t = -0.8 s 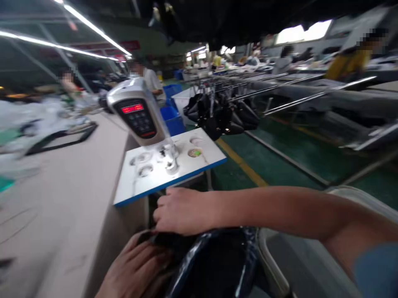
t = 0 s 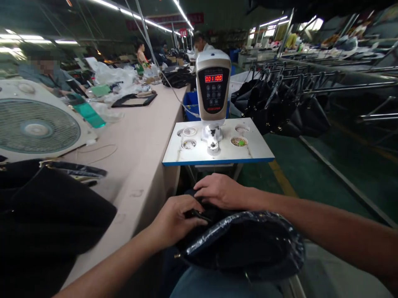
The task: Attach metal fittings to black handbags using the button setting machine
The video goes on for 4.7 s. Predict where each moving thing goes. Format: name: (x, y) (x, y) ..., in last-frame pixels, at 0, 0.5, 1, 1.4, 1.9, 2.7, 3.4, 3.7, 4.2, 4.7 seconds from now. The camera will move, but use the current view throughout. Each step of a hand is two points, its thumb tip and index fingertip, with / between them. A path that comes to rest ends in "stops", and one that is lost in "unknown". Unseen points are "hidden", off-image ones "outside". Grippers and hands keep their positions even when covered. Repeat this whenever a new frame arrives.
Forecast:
black handbag with gold fittings: (233, 238) (216, 220) (208, 221) (210, 212) (211, 193) (211, 173) (212, 183) (211, 177) (209, 183) (213, 168)
left hand: (207, 223)/(203, 218) (200, 197)/(197, 196) (190, 202)/(190, 200) (195, 193)/(193, 197) (205, 168)/(202, 173) (214, 149)/(207, 155) (209, 158)/(207, 162) (212, 152)/(207, 159) (207, 160)/(203, 169) (210, 141)/(207, 150)
right hand: (204, 201)/(197, 199) (199, 200)/(195, 198) (195, 202)/(193, 205) (197, 195)/(195, 198) (204, 174)/(202, 175) (214, 151)/(215, 159) (207, 172)/(205, 167) (210, 163)/(211, 172) (208, 168)/(214, 182) (212, 146)/(218, 156)

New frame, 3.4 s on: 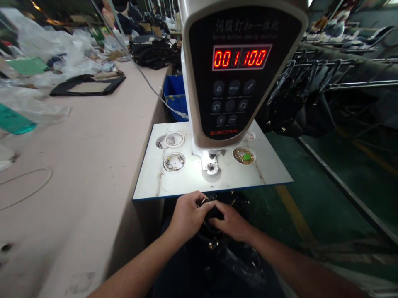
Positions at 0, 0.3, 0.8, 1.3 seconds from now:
black handbag with gold fittings: (221, 252) (223, 262) (222, 283) (226, 246)
left hand: (212, 203)/(208, 207) (220, 204)/(211, 211) (214, 227)/(206, 238) (215, 183)/(209, 196)
right hand: (208, 222)/(203, 209) (216, 222)/(217, 229) (214, 233)/(224, 250) (218, 188)/(228, 203)

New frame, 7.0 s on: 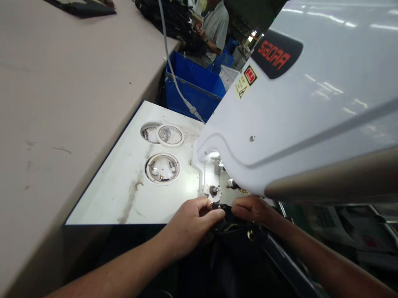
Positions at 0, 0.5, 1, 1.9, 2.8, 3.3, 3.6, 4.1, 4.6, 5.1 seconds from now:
black handbag with gold fittings: (239, 261) outside hidden hidden hidden hidden hidden hidden outside outside
left hand: (225, 210)/(218, 220) outside unknown

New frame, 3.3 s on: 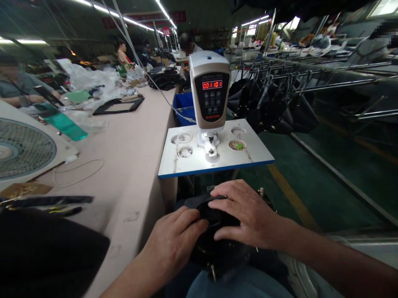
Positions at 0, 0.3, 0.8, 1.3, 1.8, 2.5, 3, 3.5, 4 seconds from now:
black handbag with gold fittings: (224, 244) (221, 243) (221, 228) (222, 184) (215, 177) (214, 172) stops
left hand: (199, 230)/(208, 227) (201, 227)/(208, 225) (204, 211)/(205, 203) (212, 155)/(209, 163) (207, 152)/(207, 157) (206, 149)/(206, 152) stops
right hand: (214, 237)/(211, 208) (200, 234)/(198, 220) (207, 209)/(204, 208) (212, 159)/(215, 166) (208, 153)/(214, 161) (209, 148)/(213, 156) stops

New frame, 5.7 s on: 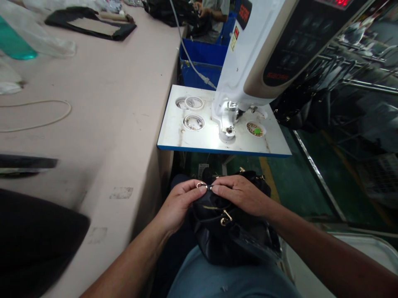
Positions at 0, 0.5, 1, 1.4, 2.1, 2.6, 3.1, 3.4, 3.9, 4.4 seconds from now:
black handbag with gold fittings: (230, 223) (233, 230) (234, 232) (234, 233) (235, 233) (243, 209) (239, 226) (242, 228) (243, 224) outside
left hand: (207, 188)/(207, 192) (212, 193)/(212, 194) (213, 195)/(212, 195) (214, 200)/(212, 201) (214, 204)/(212, 203) (227, 212)/(215, 200) (207, 231)/(210, 218) (203, 251)/(216, 228) (236, 279)/(242, 252) outside/(196, 221)
right hand: (212, 187)/(213, 198) (220, 195)/(216, 202) (219, 196)/(217, 203) (220, 199)/(219, 207) (223, 203)/(217, 206) (230, 211)/(221, 203) (222, 260)/(212, 224) (243, 283)/(212, 237) (273, 207)/(244, 190) outside/(257, 249)

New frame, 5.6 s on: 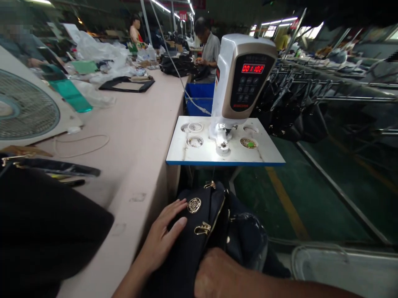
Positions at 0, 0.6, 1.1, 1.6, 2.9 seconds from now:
black handbag with gold fittings: (202, 236) (205, 235) (201, 236) (184, 239) (193, 246)
left hand: (184, 218)/(189, 205) (181, 221)/(185, 204) (181, 228)/(183, 210) (151, 216)/(150, 204) (184, 211)/(187, 209)

